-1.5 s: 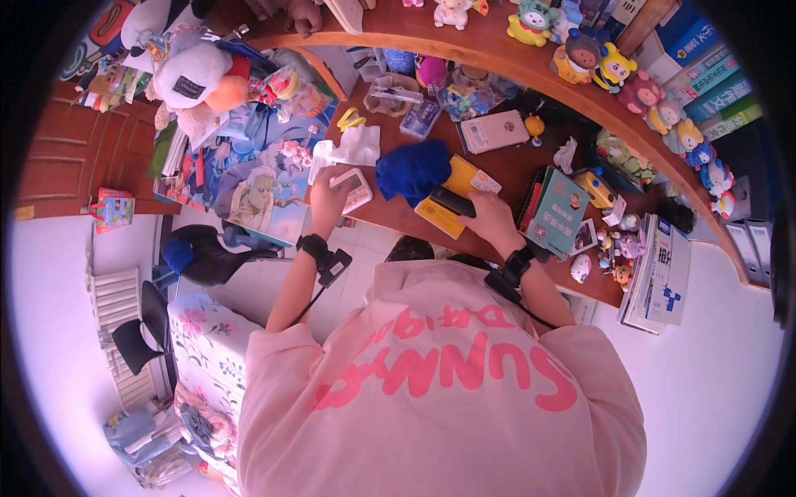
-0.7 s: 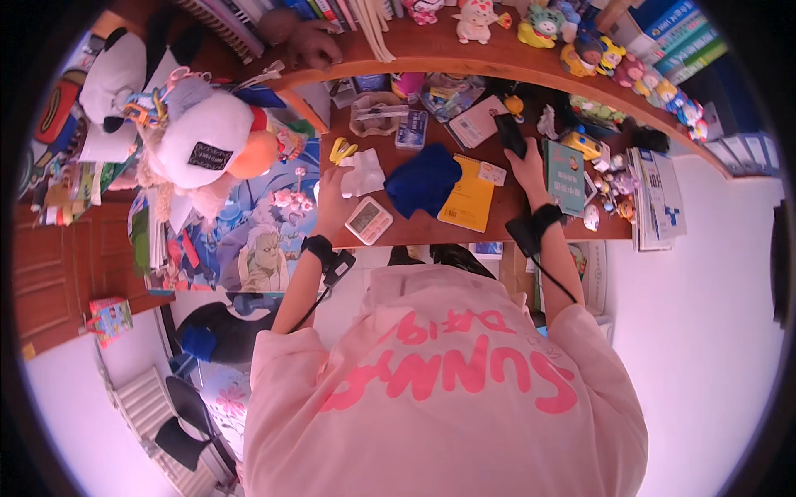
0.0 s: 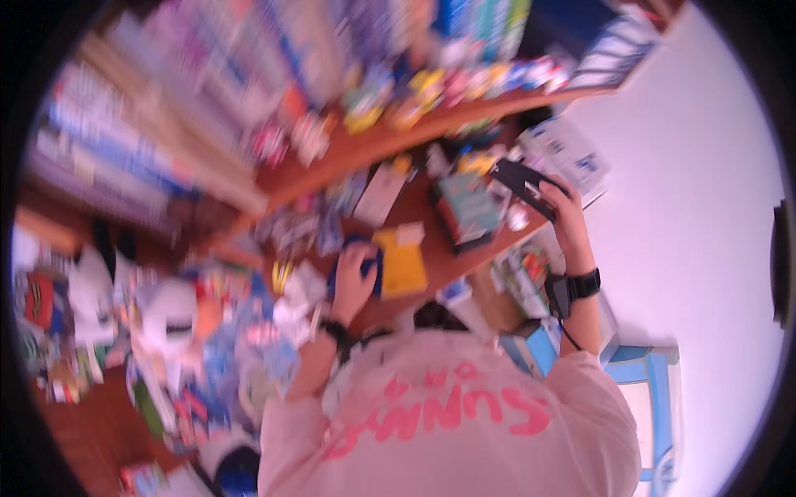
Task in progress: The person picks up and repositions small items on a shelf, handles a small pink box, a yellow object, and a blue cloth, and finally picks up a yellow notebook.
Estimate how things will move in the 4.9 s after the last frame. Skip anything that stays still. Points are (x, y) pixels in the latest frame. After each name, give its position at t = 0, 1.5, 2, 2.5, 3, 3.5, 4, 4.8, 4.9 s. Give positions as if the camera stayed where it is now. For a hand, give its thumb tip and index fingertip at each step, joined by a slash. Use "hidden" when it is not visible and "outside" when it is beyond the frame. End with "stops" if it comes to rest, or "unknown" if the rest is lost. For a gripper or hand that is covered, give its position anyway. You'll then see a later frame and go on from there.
yellow stapler: (282, 275) (282, 275) (282, 275) (282, 275) (303, 279) (338, 285) (349, 269) (389, 272) (393, 273)
left hand: (371, 268)/(371, 254) (434, 303)/(430, 294) (344, 306)/(334, 303) (284, 279)/(272, 276) (311, 280)/(298, 264) (325, 278)/(310, 271) (309, 275)/(304, 258) (381, 259)/(381, 246) (387, 267)/(386, 252)

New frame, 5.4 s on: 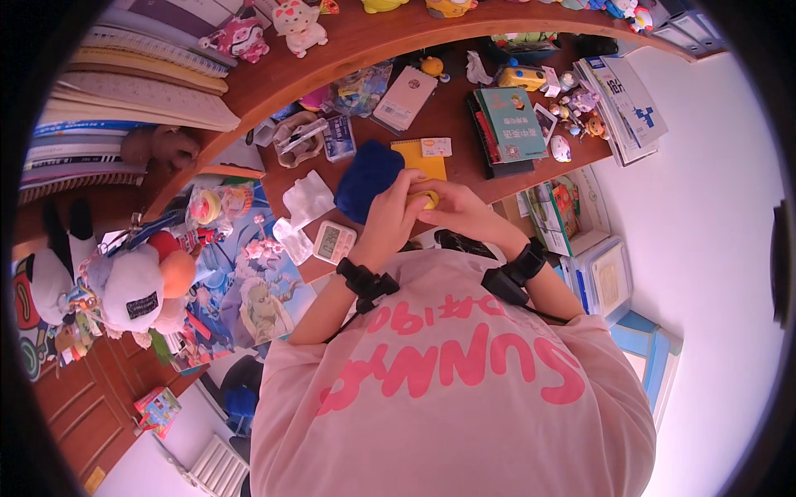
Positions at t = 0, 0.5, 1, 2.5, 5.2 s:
yellow stapler: (428, 199) (466, 179) (465, 177) hidden (449, 184)
small pink box: (435, 147) (435, 147) (435, 147) (638, 125) hidden
left hand: (423, 198)/(420, 178) (402, 203)/(396, 180) (416, 186)/(414, 169) (605, 134)/(613, 95) (464, 191)/(445, 171)
right hand: (423, 216)/(412, 195) (458, 180)/(466, 175) (455, 175)/(474, 180) (622, 121)/(610, 108) (564, 150)/(555, 142)

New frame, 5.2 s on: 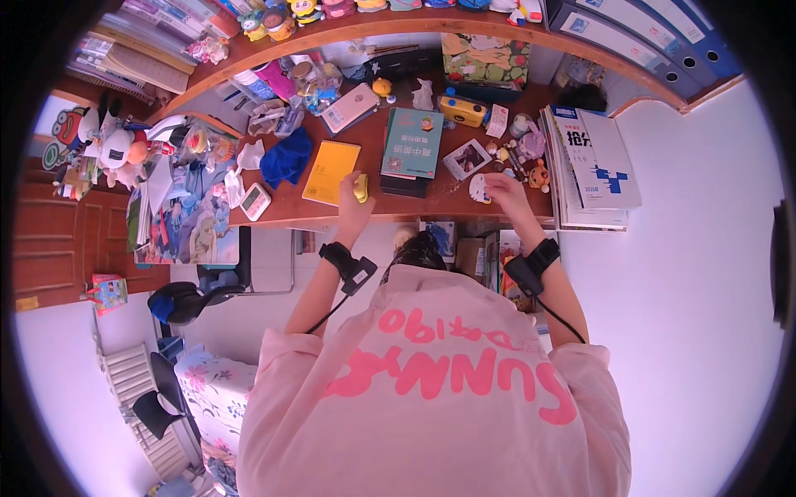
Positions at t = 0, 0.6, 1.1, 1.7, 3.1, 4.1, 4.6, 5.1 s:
yellow stapler: (361, 188) (361, 194) (413, 167) hidden (343, 170) (319, 151) (306, 141) (302, 139)
blue cloth: (286, 158) (286, 158) (286, 158) (286, 158) (295, 152) (266, 145) (265, 159) (258, 156)
left hand: (371, 199)/(358, 174) (369, 202)/(366, 186) (431, 162)/(430, 147) unknown
right hand: (484, 188)/(482, 180) (473, 200)/(482, 179) (439, 210)/(414, 162) unknown

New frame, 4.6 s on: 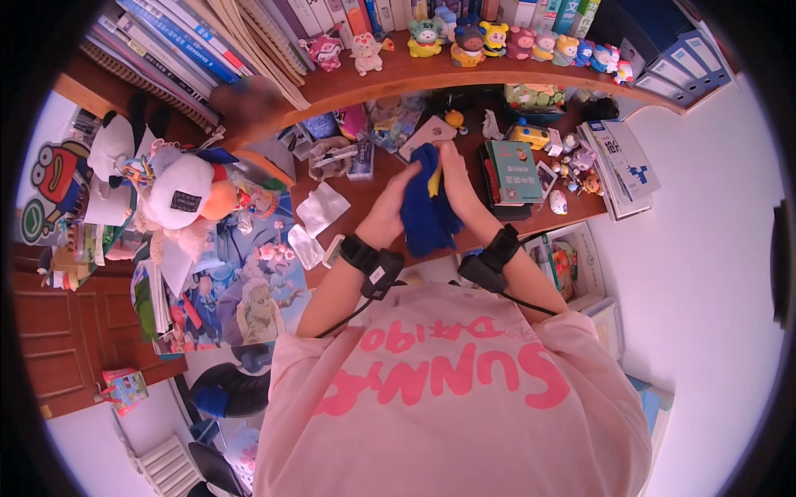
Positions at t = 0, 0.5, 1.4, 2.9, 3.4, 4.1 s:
yellow stapler: (435, 181) (430, 180) (420, 177) (452, 209) (425, 190) (437, 183)
blue cloth: (427, 205) (432, 201) (418, 199) (385, 201) stops
white wipe: (322, 207) (322, 207) (322, 207) (333, 214) (387, 160) (436, 168)
left hand: (415, 162)/(434, 165) (411, 158)/(424, 154) (400, 152)/(416, 152) (322, 213)/(311, 209) (423, 185)/(414, 187) (415, 160)/(430, 156)
right hand: (436, 157)/(434, 148) (447, 149)/(436, 155) (446, 155)/(452, 159) (461, 197)/(455, 196) (431, 169)/(423, 166) (433, 188)/(437, 163)

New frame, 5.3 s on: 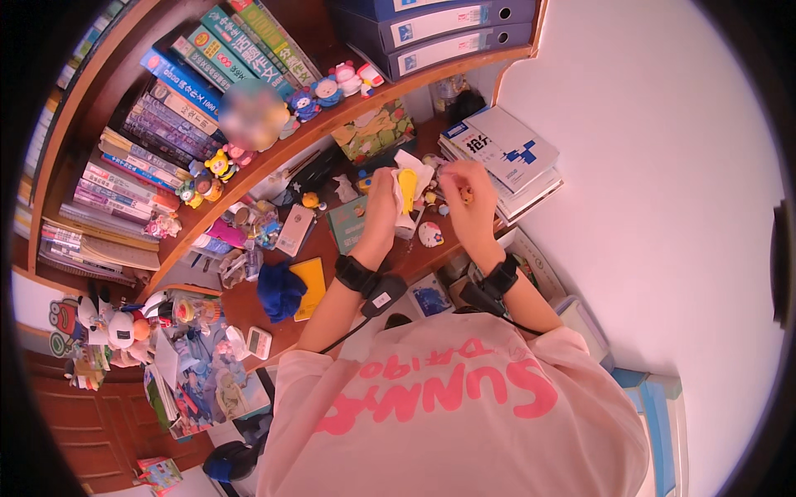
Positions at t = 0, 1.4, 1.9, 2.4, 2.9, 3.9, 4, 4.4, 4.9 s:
yellow stapler: (407, 189) hidden outside outside outside hidden hidden hidden hidden
white wipe: (410, 176) (389, 209) (380, 194) (373, 190) (377, 198) (293, 324) (276, 321) (243, 338) (229, 345)
left hand: (389, 171)/(406, 173) (387, 204)/(396, 192) (375, 187)/(386, 180) (371, 184)/(383, 176) (371, 189)/(381, 179) (292, 325)/(287, 315) (276, 325)/(274, 314) (243, 343)/(237, 331) (228, 348)/(221, 339)

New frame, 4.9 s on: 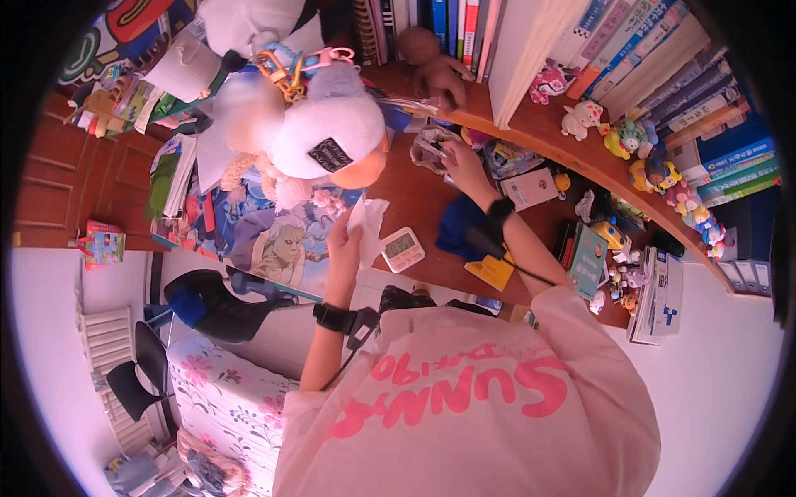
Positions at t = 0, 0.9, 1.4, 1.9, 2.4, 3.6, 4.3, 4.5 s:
blue cloth: (463, 229) (463, 229) (463, 229) (463, 229) (528, 224) (519, 264) (520, 236) (521, 262)
white wipe: (366, 229) (489, 191) (481, 210) (413, 195) stops
slim clear plastic case: (432, 149) (491, 194) (510, 220) (531, 249) hidden (549, 241) (550, 247) (539, 245)
left hand: (360, 229)/(354, 208) (472, 189)/(482, 170) (466, 195)/(481, 181) (449, 203)/(443, 188) (538, 247)/(527, 221) (542, 219)/(549, 234) (524, 199)/(539, 215) (535, 217)/(544, 226)
right hand: (441, 163)/(441, 146) (469, 214)/(472, 197) (522, 212)/(513, 211) (534, 238)/(531, 239) (564, 216)/(544, 211) (575, 221)/(550, 205) (593, 223)/(570, 195) (555, 221)/(544, 197)

